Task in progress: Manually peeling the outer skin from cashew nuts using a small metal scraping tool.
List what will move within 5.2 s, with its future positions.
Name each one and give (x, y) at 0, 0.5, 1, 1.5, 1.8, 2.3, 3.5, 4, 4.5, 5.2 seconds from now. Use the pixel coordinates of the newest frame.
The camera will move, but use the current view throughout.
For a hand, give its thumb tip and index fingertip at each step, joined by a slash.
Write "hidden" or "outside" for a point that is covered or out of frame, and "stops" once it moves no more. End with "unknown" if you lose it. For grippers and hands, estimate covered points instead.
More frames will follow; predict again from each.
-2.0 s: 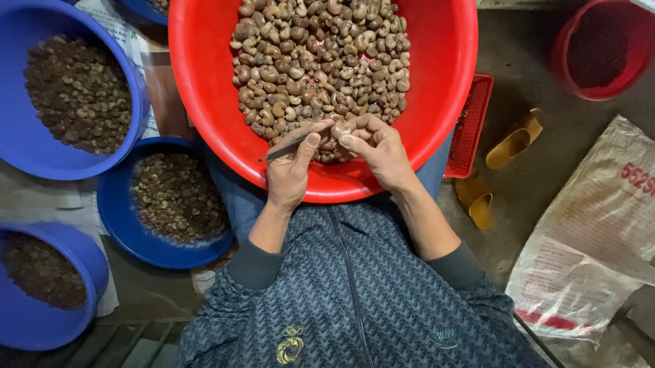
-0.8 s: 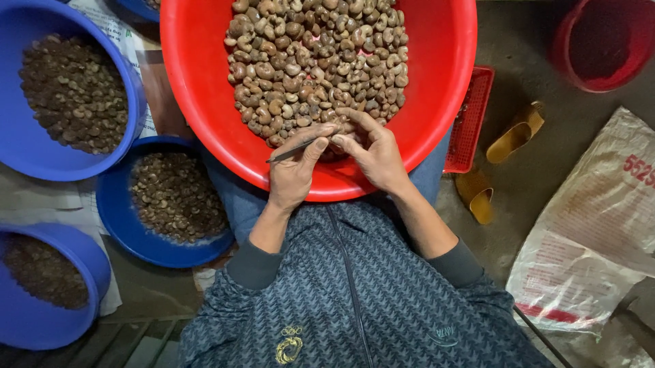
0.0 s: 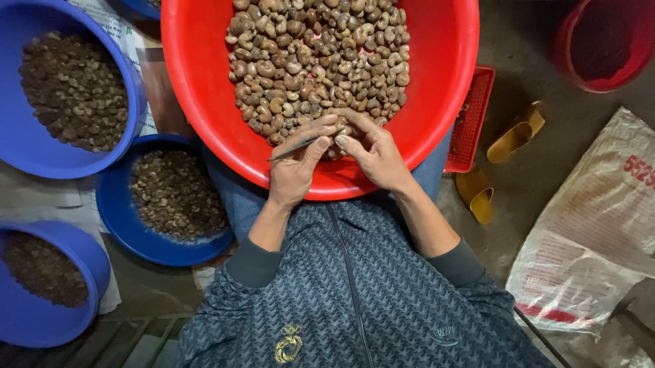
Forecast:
cashew nut: (343, 133) (343, 134) (344, 127) (359, 125) hidden hidden hidden hidden hidden hidden
right hand: (341, 138)/(337, 109) (341, 141)/(333, 111) (351, 136)/(338, 111) (362, 131)/(351, 108) (499, 98)/(498, 85) (495, 108)/(505, 101) (348, 132)/(347, 106) (342, 140)/(348, 115) (341, 146)/(351, 121) (337, 144)/(347, 121)

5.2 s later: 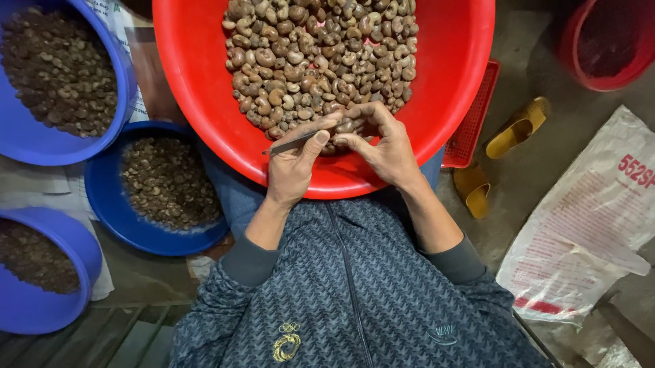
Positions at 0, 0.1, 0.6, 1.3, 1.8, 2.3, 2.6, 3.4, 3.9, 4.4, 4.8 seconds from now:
right hand: (336, 139)/(346, 115) (334, 139)/(348, 115) (334, 137)/(350, 113) (340, 134)/(351, 112) (338, 136)/(349, 117) (339, 136)/(346, 122) (339, 134)/(345, 124) (342, 131)/(343, 122) stops

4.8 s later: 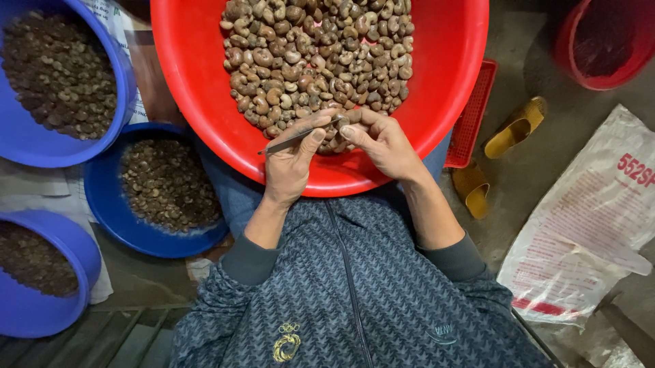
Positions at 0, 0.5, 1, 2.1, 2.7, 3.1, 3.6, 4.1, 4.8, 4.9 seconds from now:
cashew nut: (341, 122) (340, 124) (340, 123) (342, 122) (342, 121) (341, 122) (342, 122) (357, 118) hidden hidden
left hand: (325, 130)/(332, 117) (323, 129)/(330, 118) (325, 130)/(332, 121) (329, 130)/(335, 117) (326, 126)/(332, 114) (323, 127)/(330, 116) (325, 128)/(331, 120) (312, 119)/(322, 110) stops
right hand: (342, 131)/(336, 123) (340, 137)/(335, 123) (342, 135)/(339, 122) (339, 128)/(339, 108) (337, 133)/(342, 111) (339, 133)/(345, 111) (340, 132)/(343, 113) (349, 125)/(354, 105) (490, 117)/(506, 107) (500, 106)/(513, 93)

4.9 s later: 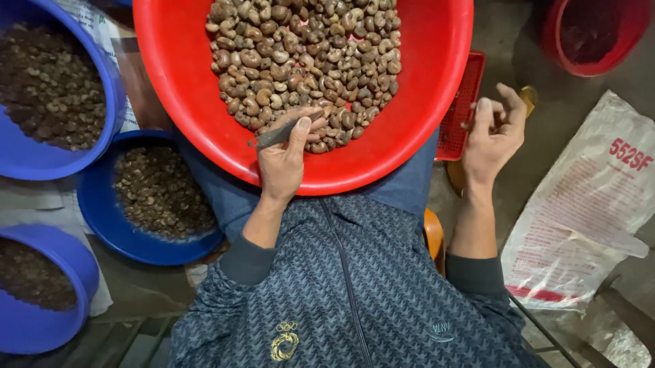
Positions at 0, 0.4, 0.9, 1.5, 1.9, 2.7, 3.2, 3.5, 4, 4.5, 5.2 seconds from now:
small metal scraping tool: (283, 132) (279, 133) (274, 133) (294, 142) (287, 142) (285, 142) (285, 142) (286, 144) (288, 144) (293, 143) (287, 139)
cashew nut: hidden hidden hidden (332, 112) (328, 122) (333, 122) (335, 118) (337, 116) (338, 117) (334, 119) (333, 126)
left hand: (305, 120)/(313, 110) (301, 120)/(309, 107) (292, 118)/(299, 103) (324, 131)/(331, 119) (316, 129)/(322, 116) (316, 130)/(324, 118) (319, 131)/(325, 121) (320, 135)/(328, 124) (322, 136)/(329, 125) (325, 135)/(332, 124) (320, 130)/(327, 120)
right hand: (488, 100)/(501, 87) (346, 133)/(348, 122) (321, 143)/(322, 134) (335, 125)/(329, 99) (325, 136)/(326, 105) (341, 133)/(331, 107) (341, 129)/(332, 104) (344, 125)/(335, 99) (337, 130)/(335, 100) (333, 135)/(333, 104) (330, 139)/(329, 108)

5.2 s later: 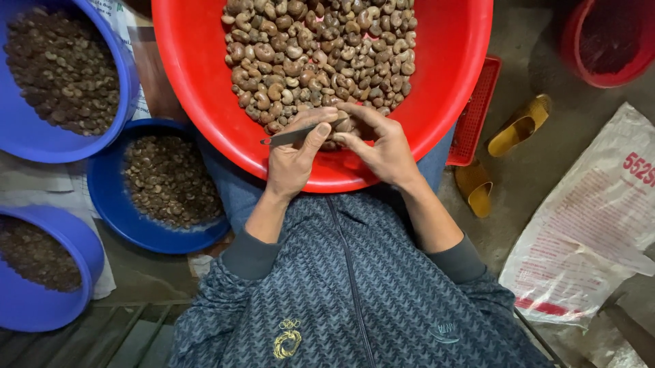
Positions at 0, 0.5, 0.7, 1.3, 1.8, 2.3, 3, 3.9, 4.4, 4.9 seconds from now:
left hand: (330, 126)/(338, 116) (337, 134)/(344, 122) (333, 131)/(339, 120) (328, 126)/(335, 116) (329, 124)/(336, 116) (335, 131)/(339, 119) (331, 131)/(340, 122) (329, 129)/(338, 120) (339, 138)/(344, 126) (335, 138)/(340, 125)
right hand: (340, 136)/(340, 104) (346, 134)/(350, 103) (339, 135)/(342, 103) (338, 134)/(342, 103) (336, 133)/(339, 100) (342, 135)/(336, 103) (347, 128)/(341, 94) (351, 132)/(338, 99) (358, 131)/(344, 100) (364, 129)/(345, 102)

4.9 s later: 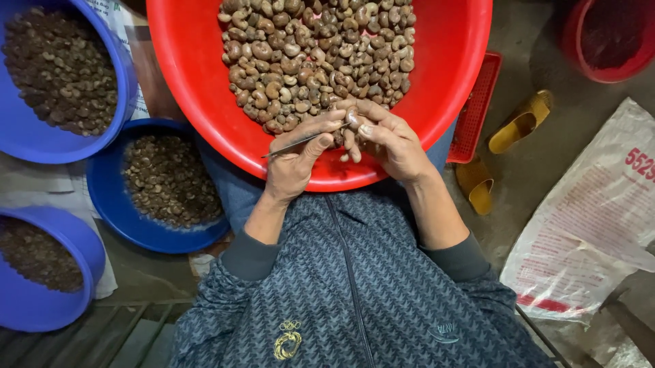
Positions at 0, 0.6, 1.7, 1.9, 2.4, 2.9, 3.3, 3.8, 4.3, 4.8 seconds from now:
small metal scraping tool: (300, 142) (295, 137) hidden hidden hidden hidden (255, 146) (293, 138) (301, 137) (303, 139)
left hand: (334, 137)/(340, 124) (330, 128)/(333, 118) outside (317, 360)/(343, 340) (261, 298)/(275, 292) unknown
right hand: (365, 127)/(345, 100) (354, 126)/(337, 109) (514, 100)/(526, 81) (503, 91)/(515, 67) (331, 109)/(328, 98) (301, 118)/(304, 110) (342, 133)/(338, 111) (351, 132)/(341, 114) (347, 133)/(344, 113) (346, 129)/(343, 104)

